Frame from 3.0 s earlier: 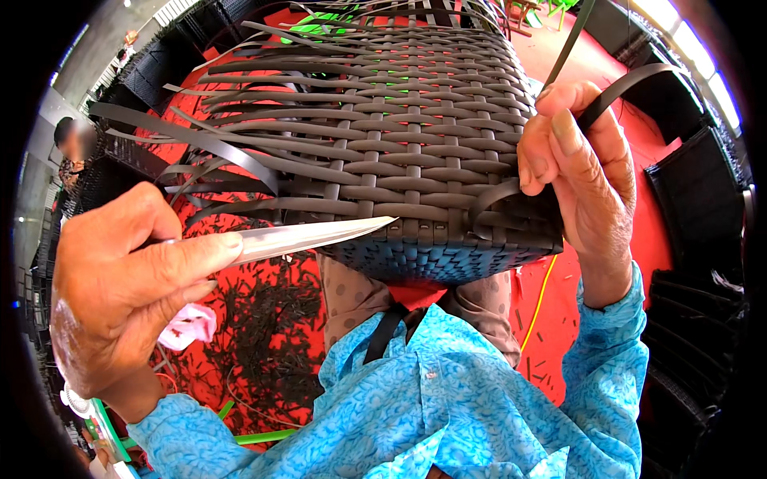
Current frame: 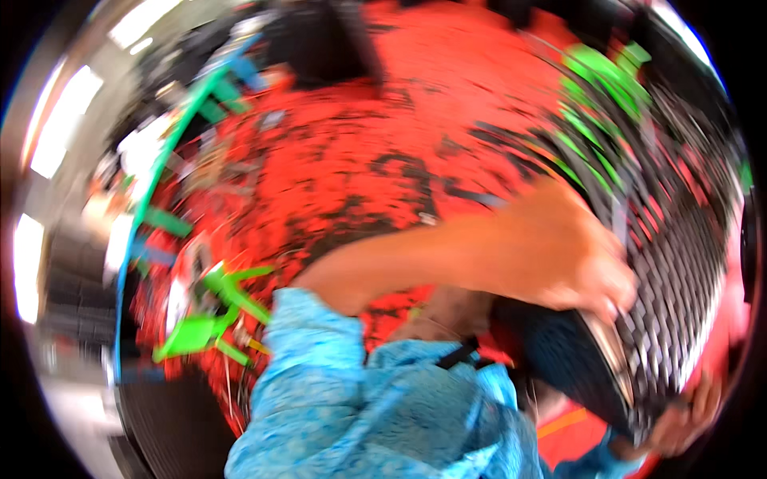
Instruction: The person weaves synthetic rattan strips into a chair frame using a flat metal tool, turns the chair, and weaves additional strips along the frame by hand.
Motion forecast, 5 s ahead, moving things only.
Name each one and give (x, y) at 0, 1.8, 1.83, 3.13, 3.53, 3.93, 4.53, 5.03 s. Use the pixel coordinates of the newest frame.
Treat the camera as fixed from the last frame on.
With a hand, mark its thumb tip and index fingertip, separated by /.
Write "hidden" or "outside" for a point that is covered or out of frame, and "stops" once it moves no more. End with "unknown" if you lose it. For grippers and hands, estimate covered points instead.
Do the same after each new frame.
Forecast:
dark woven rattan chair frame: (653, 293) (659, 319) (660, 322) (680, 359) (663, 312) (673, 312) (658, 300) (658, 300)
flat metal weaving tool with pink rag: (605, 341) (573, 280) (567, 271) (513, 124) (316, 96) (284, 99) (486, 279) (493, 241)
dark synthetic rattan strip: hidden (635, 381) (633, 377) (592, 295) (511, 218) (513, 222) (672, 352) (716, 357)
left hand: (599, 323)/(609, 302) (559, 242)/(583, 235) (549, 226)/(573, 218) (556, 204)/(533, 233) (389, 112)/(378, 142) (374, 107)/(361, 138) (432, 251)/(446, 210) (447, 209)/(474, 195)

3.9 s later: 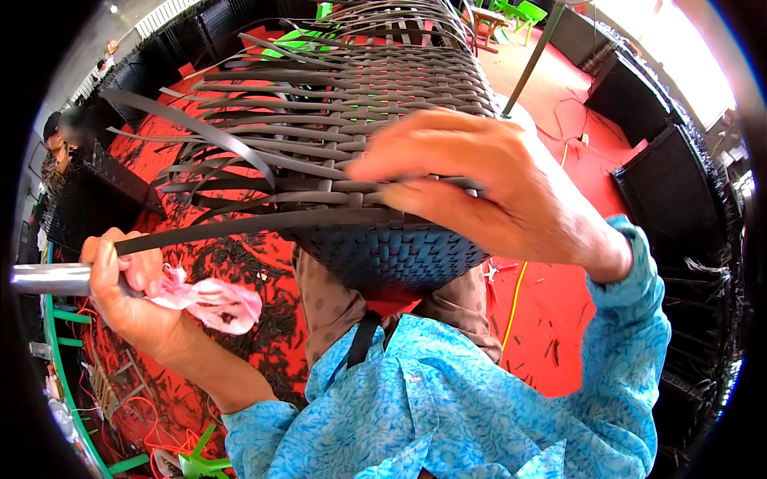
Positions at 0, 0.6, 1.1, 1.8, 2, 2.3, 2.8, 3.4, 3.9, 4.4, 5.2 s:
dark woven rattan chair frame: (378, 138) (366, 148) (366, 148) (380, 139) (379, 137) (377, 140) (367, 138) (369, 139) (369, 137) (364, 138) (362, 139)
flat metal weaving tool with pink rag: (66, 280) (254, 279) (217, 254) (255, 207) (262, 204) (262, 188) (258, 205) (254, 203) (269, 204) (280, 215) (284, 210)
dark synthetic rattan strip: (240, 226) (432, 158) (479, 104) (491, 104) (487, 110) (483, 109) (481, 111) (484, 111) (481, 112) (431, 185) (433, 197)
left hand: (103, 244)/(114, 268) (198, 297)/(192, 264) (172, 264)/(177, 240) (227, 206)/(223, 196) (240, 188)/(224, 189) (259, 159)/(235, 167) (241, 188)/(204, 197) (228, 187)/(207, 191) (243, 180)/(218, 187) (254, 210)/(215, 210) (262, 203)/(216, 206)
right hand: (395, 212)/(366, 178) (459, 84)/(425, 120) (474, 110)/(447, 147) (483, 115)/(450, 152) (484, 112)/(451, 150) (481, 107)/(449, 152) (481, 110)/(447, 155) (482, 115)/(444, 156) (483, 114)/(445, 157) (472, 104)/(433, 122) (480, 192)/(515, 213)

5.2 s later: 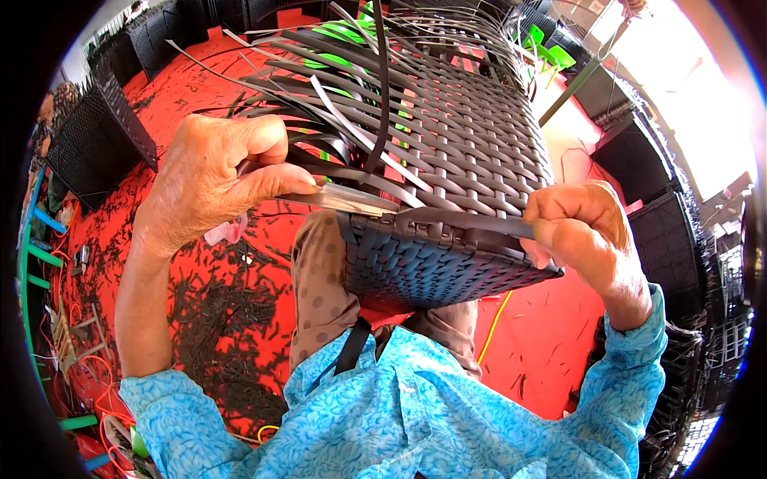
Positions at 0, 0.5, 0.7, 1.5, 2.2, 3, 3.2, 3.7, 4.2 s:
dark synthetic rattan strip: (497, 224) (583, 194) (539, 225) (445, 223) (498, 222) (451, 206) (445, 211) (428, 212) (423, 212)
right hand: (545, 230)/(565, 254) (674, 111)/(640, 131) (592, 161)/(586, 199) (471, 224)/(503, 249) (515, 166)/(526, 209) (473, 206)/(503, 232) (475, 211)/(503, 234) (460, 214)/(478, 237) (455, 224)/(475, 213)

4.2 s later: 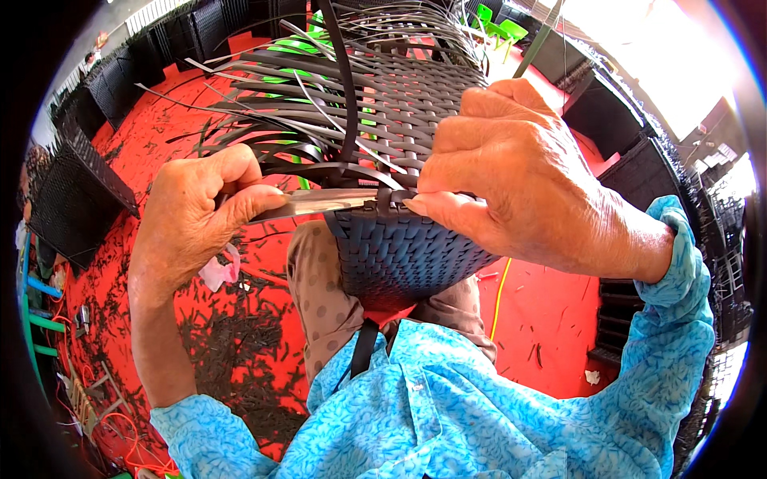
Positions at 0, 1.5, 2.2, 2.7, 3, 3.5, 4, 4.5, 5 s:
dark woven rattan chair frame: (401, 132) (418, 116) (434, 130) (443, 135) (438, 137) (427, 141) (436, 144) (423, 131) (416, 124)
flat metal weaving tool with pink rag: (306, 204) (322, 155) (65, 262) (523, 240) (614, 154) (569, 202) (542, 226) (431, 239) (427, 237)
dark synthetic rattan strip: (403, 196) (351, 203) (281, 171) (281, 171) (235, 174) (240, 177) (243, 168) (214, 173) (216, 168)
left hand: (284, 195)/(249, 198) (332, 208)/(314, 197) (76, 254)/(91, 260) (500, 312)/(484, 245) (402, 237)/(364, 174) (408, 251)/(375, 192) (399, 245)/(380, 200) (375, 239)/(351, 194) (388, 235)/(357, 193)
right hand: (435, 202)/(452, 188) (392, 214)/(393, 177) (440, 247)/(419, 190) (576, 177)/(531, 178) (580, 159)/(570, 150) (538, 196)/(516, 188) (500, 226)/(504, 186) (450, 237)/(424, 200) (443, 238)/(423, 198)

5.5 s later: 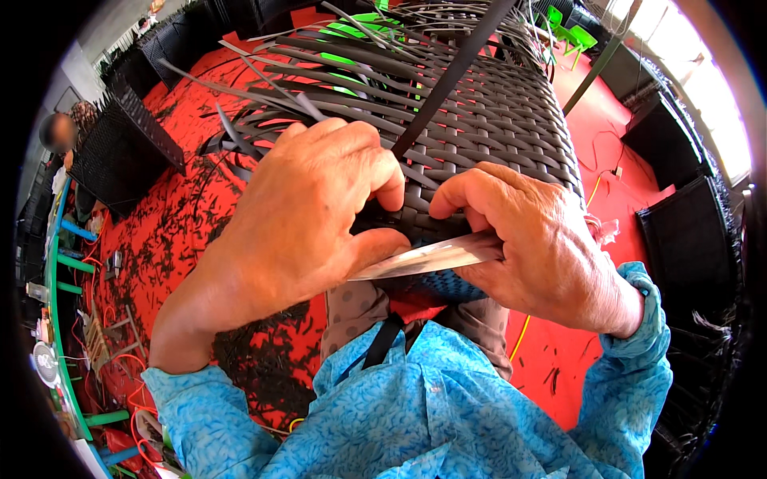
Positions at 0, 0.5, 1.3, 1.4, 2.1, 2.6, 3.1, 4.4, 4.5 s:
dark woven rattan chair frame: (455, 132) (455, 133) (462, 142) (465, 137) (478, 150) (494, 149) (496, 146) (488, 147) (479, 147)
flat metal weaving tool with pink rag: (449, 254) (449, 265) (442, 284) (440, 288) (471, 302) (474, 312) (482, 316) (526, 299) (529, 299)
dark synthetic rattan strip: (240, 141) (206, 174) hidden hidden (224, 194) (237, 195) (263, 193) stops
left hand: (393, 244)/(380, 197) (365, 240)/(367, 192) (388, 258)/(384, 228) (393, 253)/(385, 221) (398, 259)/(413, 203) (406, 267)/(439, 193) (408, 270)/(440, 202) (431, 276)/(421, 158) (424, 272)/(407, 144)
right hand: (468, 254)/(453, 208) (458, 261)/(454, 217) (445, 264)/(449, 233) (449, 262)/(450, 228) (476, 278)/(474, 217) (476, 284)/(471, 220) (477, 284)/(478, 222) (518, 288)/(532, 222) (521, 285)/(534, 221)

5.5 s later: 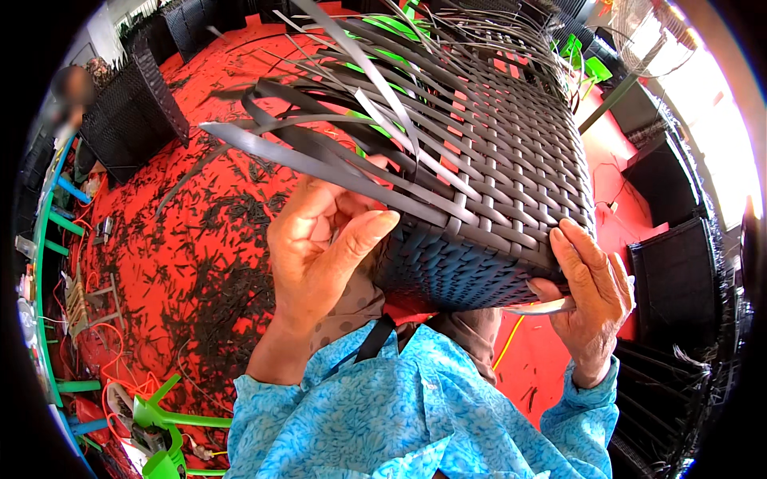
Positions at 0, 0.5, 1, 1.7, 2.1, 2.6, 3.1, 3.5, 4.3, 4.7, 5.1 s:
dark woven rattan chair frame: (479, 168) (487, 163) (496, 161) (454, 166) (401, 151) (349, 153) (443, 177) (375, 161) (374, 166) (341, 172) (355, 174)
flat metal weaving tool with pink rag: (545, 307) (542, 311) (537, 326) (483, 334) (467, 338) (426, 315) (460, 324) (428, 323) (405, 265) (412, 273) (416, 270)
dark synthetic rattan strip: (330, 174) (330, 177) (318, 210) (261, 201) (219, 206) (180, 213) (256, 196) hidden hidden hidden hidden
left hand: (386, 221)/(373, 170) (377, 192)/(380, 168) (321, 201)/(344, 200) (319, 230)/(333, 206) (300, 230)/(305, 212) (260, 230)/(270, 213) (326, 237)/(339, 226) (240, 242)/(245, 236) (326, 94)/(299, 39) (250, 33)/(237, 34) (273, 45)/(255, 37)
right hand: (532, 283)/(557, 233) (528, 286)/(552, 236) (527, 298)/(550, 250) (511, 278)/(497, 264) (458, 280)/(467, 254) (424, 272)/(419, 248) (467, 294)/(468, 279) (438, 277)/(446, 254) (412, 239)/(404, 241) (412, 266)/(406, 268) (430, 241)/(414, 244)

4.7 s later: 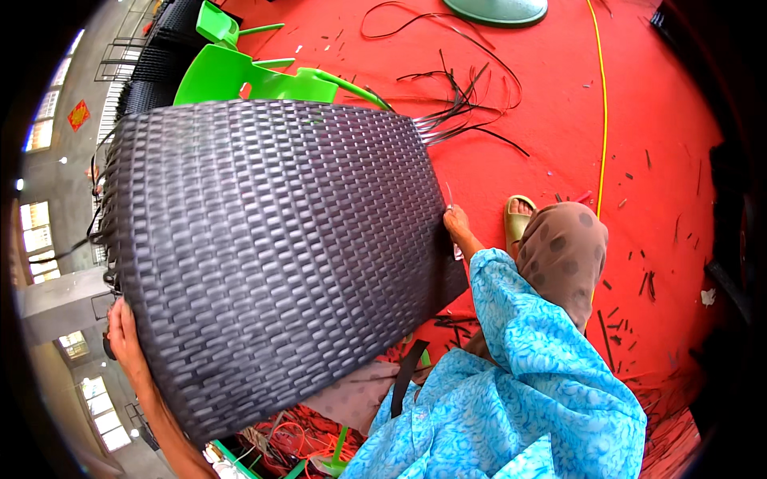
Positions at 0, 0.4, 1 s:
dark woven rattan chair frame: (276, 245) (280, 244) (309, 158)
left hand: (121, 306)/(123, 298) (130, 314)/(125, 302) (138, 306)/(148, 304)
right hand: (445, 208)/(443, 211) (441, 173)/(431, 185) (469, 86)/(464, 103)

